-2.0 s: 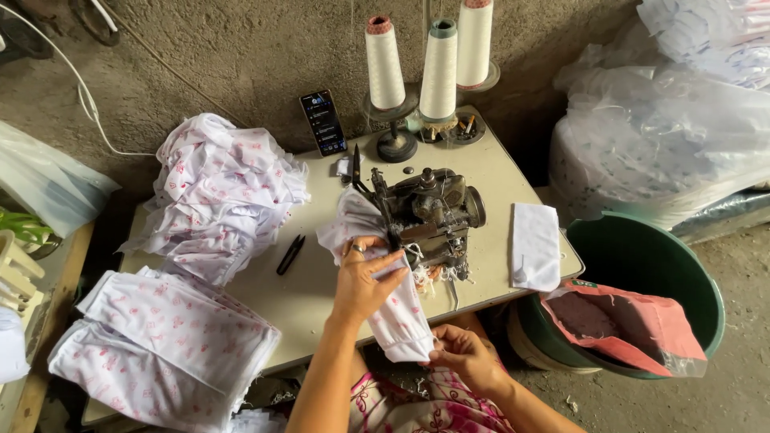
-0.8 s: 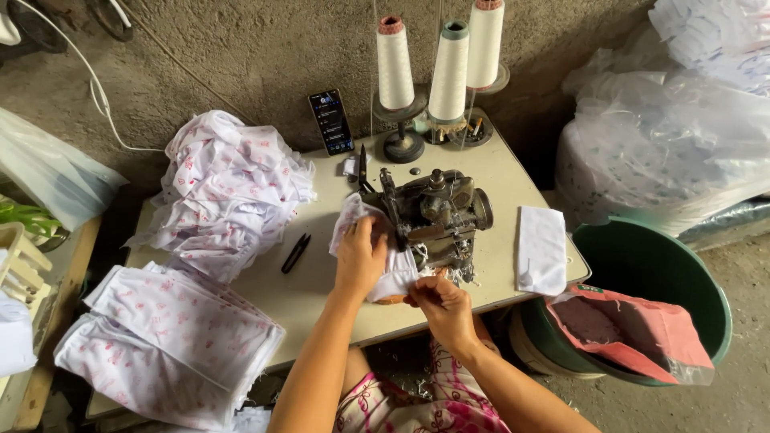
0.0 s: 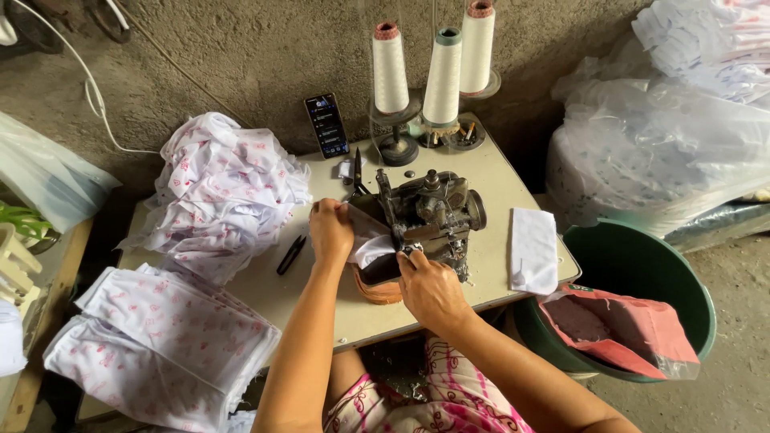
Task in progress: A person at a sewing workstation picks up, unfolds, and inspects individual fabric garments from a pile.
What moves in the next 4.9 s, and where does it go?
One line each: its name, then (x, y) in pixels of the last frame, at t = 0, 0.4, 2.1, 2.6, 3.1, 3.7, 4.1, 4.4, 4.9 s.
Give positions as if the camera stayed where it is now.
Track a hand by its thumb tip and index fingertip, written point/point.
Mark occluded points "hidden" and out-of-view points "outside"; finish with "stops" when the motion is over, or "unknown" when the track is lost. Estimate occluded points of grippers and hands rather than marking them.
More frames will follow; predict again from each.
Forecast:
white baby pants with pink print: (371, 241) (356, 268) (389, 387) (342, 403) (261, 388) (121, 335) (163, 330) (155, 311) (155, 311)
left hand: (343, 206)/(339, 209) (327, 257)/(324, 257) (452, 344)/(455, 345) unknown
right hand: (403, 277)/(400, 258) (402, 276)/(407, 275) (410, 311)/(376, 331) (396, 372)/(383, 372) (265, 286)/(258, 248) (204, 305)/(198, 306) (279, 328)/(265, 316) (338, 350)/(333, 333) (350, 331)/(348, 323)

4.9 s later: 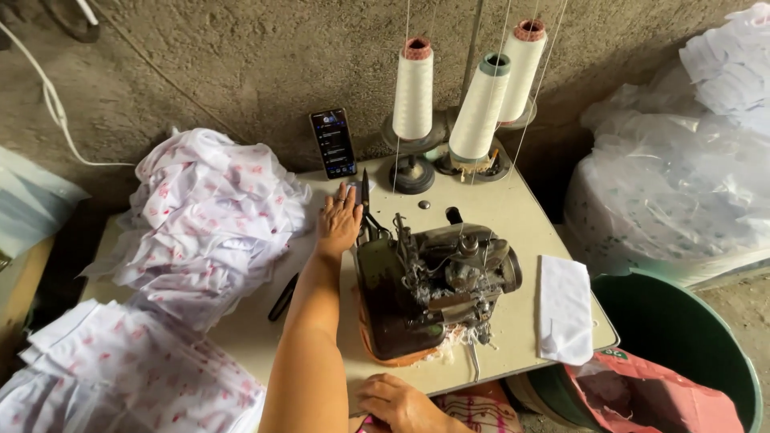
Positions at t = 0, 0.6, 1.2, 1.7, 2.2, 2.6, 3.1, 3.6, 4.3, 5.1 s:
white baby pants with pink print: hidden hidden (198, 153) (207, 393) outside outside outside outside outside outside
left hand: (361, 206)/(352, 186) (362, 196)/(350, 176) (165, 133)/(163, 141) (149, 431)/(139, 408) outside outside outside outside outside outside
right hand: (362, 427)/(358, 407) (360, 414)/(357, 405) (367, 429)/(359, 412) outside outside outside outside (470, 422)/(458, 419) outside outside

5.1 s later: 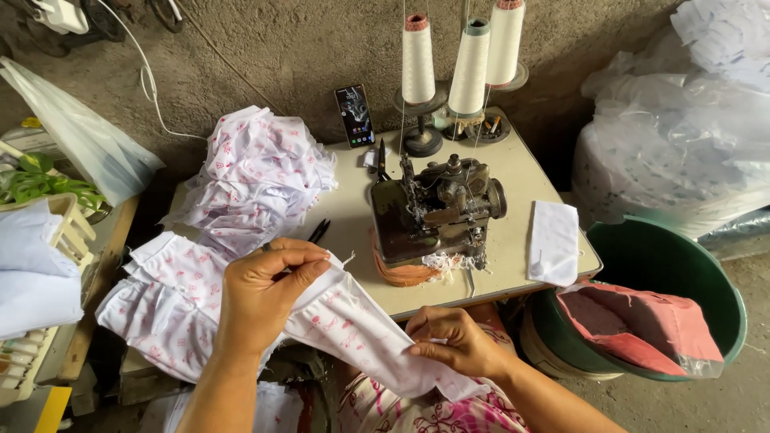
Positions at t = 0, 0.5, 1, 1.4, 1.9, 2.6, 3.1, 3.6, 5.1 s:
white baby pants with pink print: (367, 331) (378, 308) (420, 307) (427, 317) (433, 313) (424, 307) (417, 284) (415, 274) (398, 246)
left hand: (325, 268)/(324, 259) (333, 250)/(333, 244) (421, 237)/(416, 234) (456, 286)/(419, 232) (446, 272)/(424, 232) (427, 251)/(426, 236) (428, 258)/(427, 238) (428, 255)/(427, 245) (421, 316)/(415, 304)
right hand: (412, 353)/(406, 349) (416, 329)/(420, 324) (435, 347)/(440, 351) (448, 350)/(449, 349) (452, 344)/(450, 342) (442, 328)/(444, 324) (439, 301)/(437, 296) (427, 267)/(427, 269) (444, 297)/(440, 289)

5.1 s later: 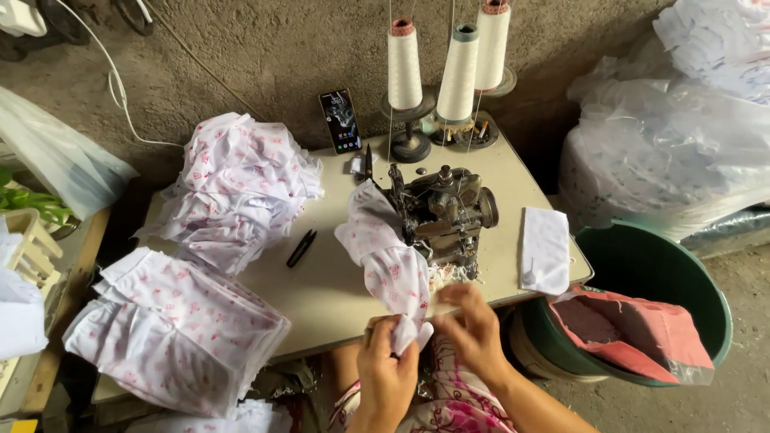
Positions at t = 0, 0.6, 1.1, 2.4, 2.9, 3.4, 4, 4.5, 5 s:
white baby pants with pink print: (387, 259) (397, 266) (403, 272) (400, 267) (396, 273) (393, 277) (398, 271) (390, 259) (391, 249)
left hand: (412, 332)/(407, 320) (466, 352)/(464, 341) (466, 357)/(466, 346) (378, 258)/(369, 265) (362, 264)/(358, 278) (363, 265)/(347, 265) (417, 260)/(418, 244) (421, 269)/(417, 252) (408, 247)/(399, 240)
right hand: (437, 312)/(432, 302) (468, 350)/(467, 330) (483, 346)/(481, 328) (446, 347)/(453, 348) (455, 346)/(453, 336) (445, 352)/(445, 354) (446, 354)/(448, 350) (428, 328)/(429, 328) (425, 302)/(434, 301)

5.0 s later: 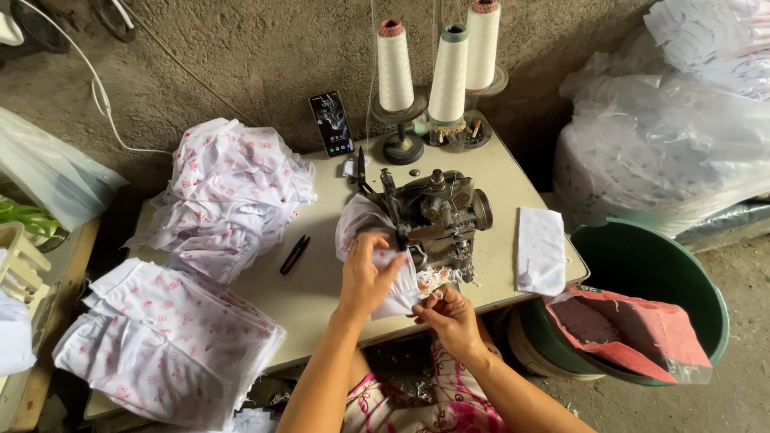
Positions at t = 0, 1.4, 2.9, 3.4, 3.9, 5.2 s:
white baby pants with pink print: (383, 256) (340, 250) (353, 415) (359, 397) (338, 426) (159, 342)
left hand: (400, 253)/(390, 247) (313, 226)/(307, 217) unknown
right hand: (419, 308)/(428, 307) (403, 277)/(406, 259) (472, 339)/(463, 344) (412, 406)/(395, 406) (380, 398)/(361, 385) (315, 361)/(315, 364)

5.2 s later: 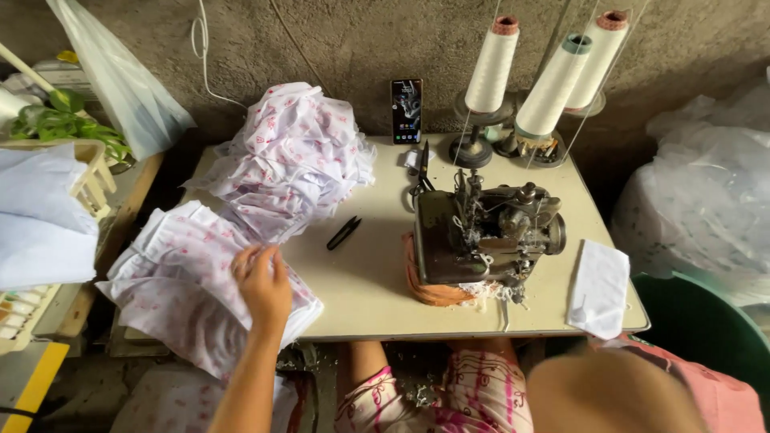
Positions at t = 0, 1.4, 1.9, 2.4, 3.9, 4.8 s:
white baby pants with pink print: (207, 286) (223, 306) stops
white baby pants with pink print: hidden (424, 298) (428, 346) (457, 390) (441, 391) (506, 378)
left hand: (274, 252)/(275, 250) (355, 232)/(348, 193) (441, 386)/(443, 354) (428, 362)/(422, 334) (464, 338)/(462, 338) outside/(495, 430)
right hand: (391, 353)/(390, 356) (486, 349)/(463, 281) (443, 319)/(444, 301) (474, 366)/(476, 357) (468, 376)/(454, 316) (494, 289)/(511, 287)

